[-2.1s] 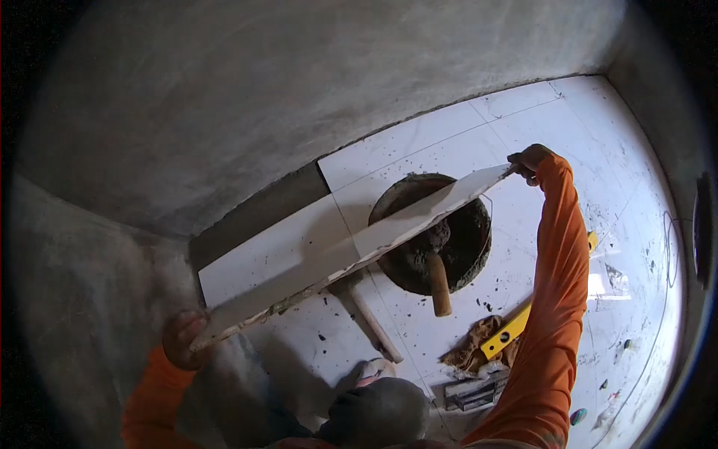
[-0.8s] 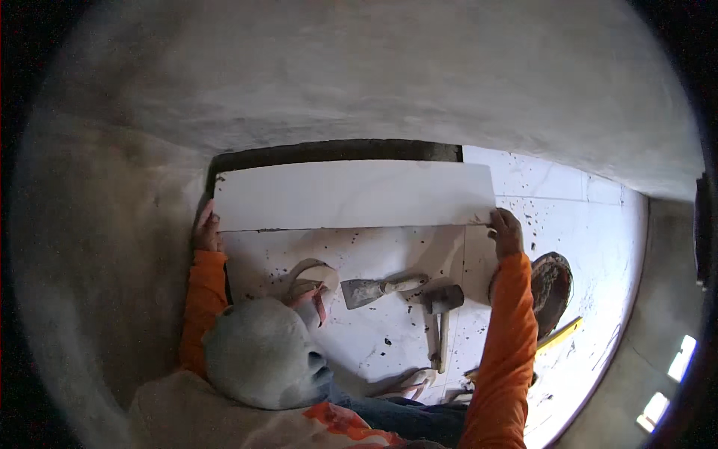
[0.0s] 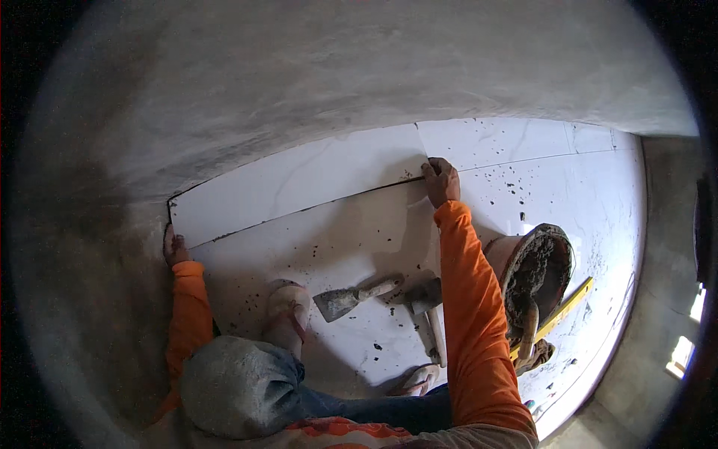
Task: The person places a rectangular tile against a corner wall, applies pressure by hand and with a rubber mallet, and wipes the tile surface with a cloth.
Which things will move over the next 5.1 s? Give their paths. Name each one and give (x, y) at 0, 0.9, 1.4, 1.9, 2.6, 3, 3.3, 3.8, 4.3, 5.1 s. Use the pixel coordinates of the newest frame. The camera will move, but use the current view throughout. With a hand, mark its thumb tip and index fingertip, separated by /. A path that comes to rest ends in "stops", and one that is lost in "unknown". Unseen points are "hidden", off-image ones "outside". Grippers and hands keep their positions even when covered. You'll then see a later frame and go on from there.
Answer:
long white rectangular tile: (296, 180) (308, 180) (289, 182) (483, 311) stops
yellow spirit level: (552, 321) (552, 321) (552, 321) (552, 321) (552, 321) (552, 321) (552, 321) (552, 321) (550, 324) (552, 295)
left hand: (180, 234)/(175, 223) (195, 210)/(188, 207) (187, 219)/(178, 218) (202, 216)/(186, 205) (537, 356)/(527, 358) (537, 371)/(522, 354) (568, 415)/(554, 406) (557, 393)/(544, 385) (499, 358)/(494, 361) (489, 330)/(485, 326)
right hand: (426, 164)/(430, 165) (435, 177)/(439, 174) (423, 171)/(425, 175) (430, 306)/(441, 290) (522, 377)/(520, 371) (510, 390)/(523, 389) (525, 434)/(535, 433) (508, 433)/(513, 429) (514, 341)/(528, 338) (519, 432)/(527, 431)

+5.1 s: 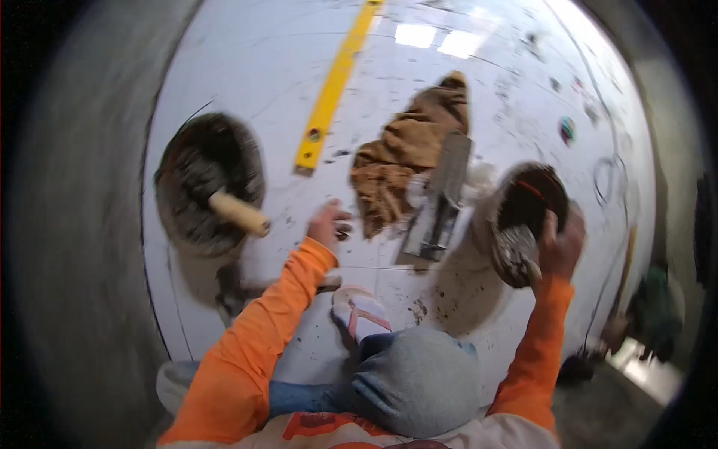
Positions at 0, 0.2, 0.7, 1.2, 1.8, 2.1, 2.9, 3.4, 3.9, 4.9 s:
bucket full of dark mortar with trowel: (210, 184) (210, 184) (216, 188) (452, 289) (510, 340) (522, 348) stops
rubber mallet with wooden handle: (264, 288) (264, 288) (264, 288) (264, 288) (264, 288) (264, 288) (264, 288) (264, 288) (264, 288) (280, 280)
metal putty scraper: (230, 321) (230, 321) (230, 321) (230, 321) (230, 321) (230, 321) (230, 321) (230, 321) (271, 303) (267, 319)
left hand: (334, 204)/(340, 201) (318, 240)/(323, 238) (155, 238)/(176, 233) (324, 244)/(346, 256) (485, 335)/(473, 339) (437, 321)/(432, 301) (247, 321)/(231, 318) (261, 331)/(246, 326) (273, 303)/(263, 289) (319, 276)/(316, 255)
right hand: (564, 214)/(574, 197) (393, 185)/(396, 175) (235, 115)/(255, 132) (558, 247)/(523, 250) (571, 334)/(556, 331) (616, 306)/(617, 308) (336, 298)/(323, 281) (355, 286)/(351, 278) (567, 322)/(557, 302) (411, 225)/(425, 191)

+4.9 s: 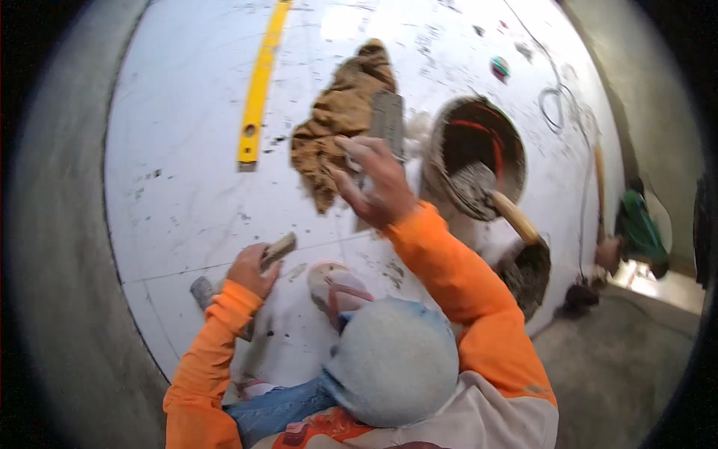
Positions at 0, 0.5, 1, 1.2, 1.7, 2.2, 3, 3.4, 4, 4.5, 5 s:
brown cloth rag: (340, 118) (342, 127) (331, 119) (337, 132) (315, 175) (287, 196) (336, 104) (334, 201) (313, 162) (185, 91) (142, 144)
rubber mallet with wooden handle: (238, 273) (208, 287) stops
rectangular notched steel trowel: (384, 140) (384, 140) (373, 153) (502, 156) (581, 299) hidden hidden hidden hidden hidden hidden
left hand: (279, 264)/(271, 245) (285, 197)/(271, 192) (321, 166)/(314, 145) (320, 185)/(314, 172) (275, 215)/(276, 204) (241, 195)/(267, 169) (231, 221)/(276, 181) (305, 174)/(320, 170) (303, 177)/(304, 169) (231, 346)/(225, 331) outside
right hand: (343, 181)/(345, 144) (347, 103)/(351, 99) (387, 180)/(401, 153) (510, 179)/(529, 145) (597, 281)/(610, 271) (531, 257)/(558, 235) (372, 21)/(355, 25) (318, 185)/(321, 183) (328, 135)/(329, 126) (171, 82)/(175, 64) (152, 147)/(145, 140)

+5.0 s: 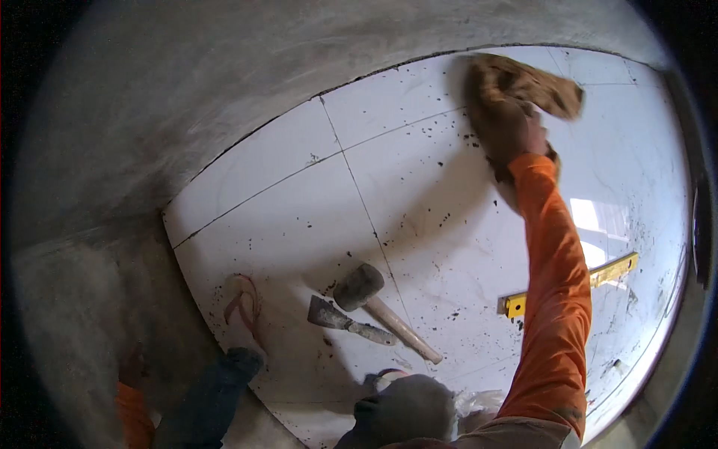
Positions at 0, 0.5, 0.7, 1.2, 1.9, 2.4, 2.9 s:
brown cloth rag: (514, 107) (430, 245) (518, 184) (397, 139) (460, 343) (392, 267) (254, 262)
left hand: (138, 341)/(143, 335) (116, 342)/(125, 326) (131, 364)/(136, 347) (168, 380)/(167, 364) (333, 338)/(336, 313) (224, 265)/(211, 257) (213, 273)/(201, 266)
right hand: (510, 123)/(515, 106) (462, 265)/(459, 232) (543, 133)/(563, 117) (365, 141)/(370, 103) (461, 351)/(457, 332) (380, 244)/(404, 223) (229, 243)/(239, 222)

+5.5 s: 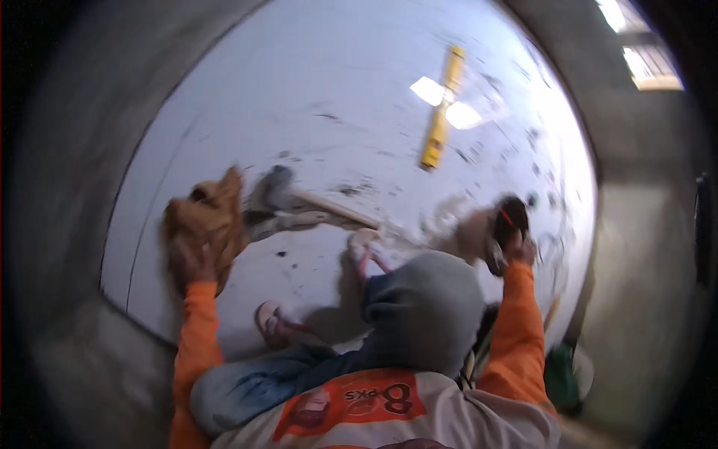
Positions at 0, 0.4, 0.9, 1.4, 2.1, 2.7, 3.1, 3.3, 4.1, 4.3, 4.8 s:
brown cloth rag: (208, 224) (204, 241) (208, 236) (227, 261) (223, 275) (223, 275) (223, 275) (223, 275) (207, 258) (202, 249) (270, 280)
rubber mallet with wooden handle: (309, 200) (309, 200) (309, 200) (309, 200) (149, 151) (168, 184) (169, 183) (163, 189) (152, 190) (155, 180) (158, 204)
left hand: (210, 245)/(186, 237) (223, 252)/(193, 248) (230, 244)/(212, 238) (224, 255)/(214, 240) (130, 233)/(117, 246) (133, 237)/(118, 252) (134, 235)/(119, 251) (133, 233)/(120, 249) (155, 208)/(170, 206) (162, 208)/(174, 204) (158, 216)/(168, 212)
right hand: (523, 236)/(530, 235) (445, 234)/(456, 224) (456, 231)/(467, 219) (348, 200)/(341, 181) (168, 186)/(180, 181) (182, 200)/(199, 205) (183, 196)/(200, 206) (175, 188)/(190, 212) (193, 200)/(196, 197) (158, 207)/(152, 194) (266, 286)/(265, 282)

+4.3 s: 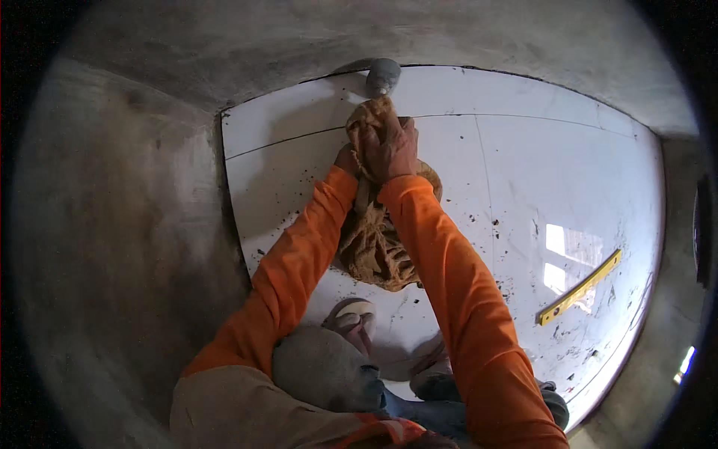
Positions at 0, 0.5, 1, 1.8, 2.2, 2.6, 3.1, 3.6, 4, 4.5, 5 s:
brown cloth rag: (381, 213) (394, 289) (411, 271) (421, 277) (411, 336) (409, 326) stops
rubber mallet with wooden handle: (379, 99) (365, 122) (340, 135) (340, 135) (340, 135) (325, 118) (373, 115) (401, 110) (430, 111) (406, 113) (393, 114)
left hand: (361, 126)/(374, 137) (355, 130)/(371, 141) (416, 251)/(415, 227) (426, 304)/(427, 289) (400, 347)/(414, 334) (274, 111)/(260, 105) (305, 109)/(275, 97) (312, 115)/(293, 95) (316, 117)/(310, 94) (335, 107)/(315, 85) (335, 105)/(317, 84)
right hand: (378, 132)/(384, 114) (394, 294)/(390, 286) (437, 249)/(433, 244) (366, 342)/(375, 302) (345, 174)/(367, 159) (330, 151)/(348, 159) (376, 145)/(383, 161) (403, 146)/(405, 163) (419, 138)/(416, 159) (407, 140)/(407, 158) (400, 143)/(401, 162)

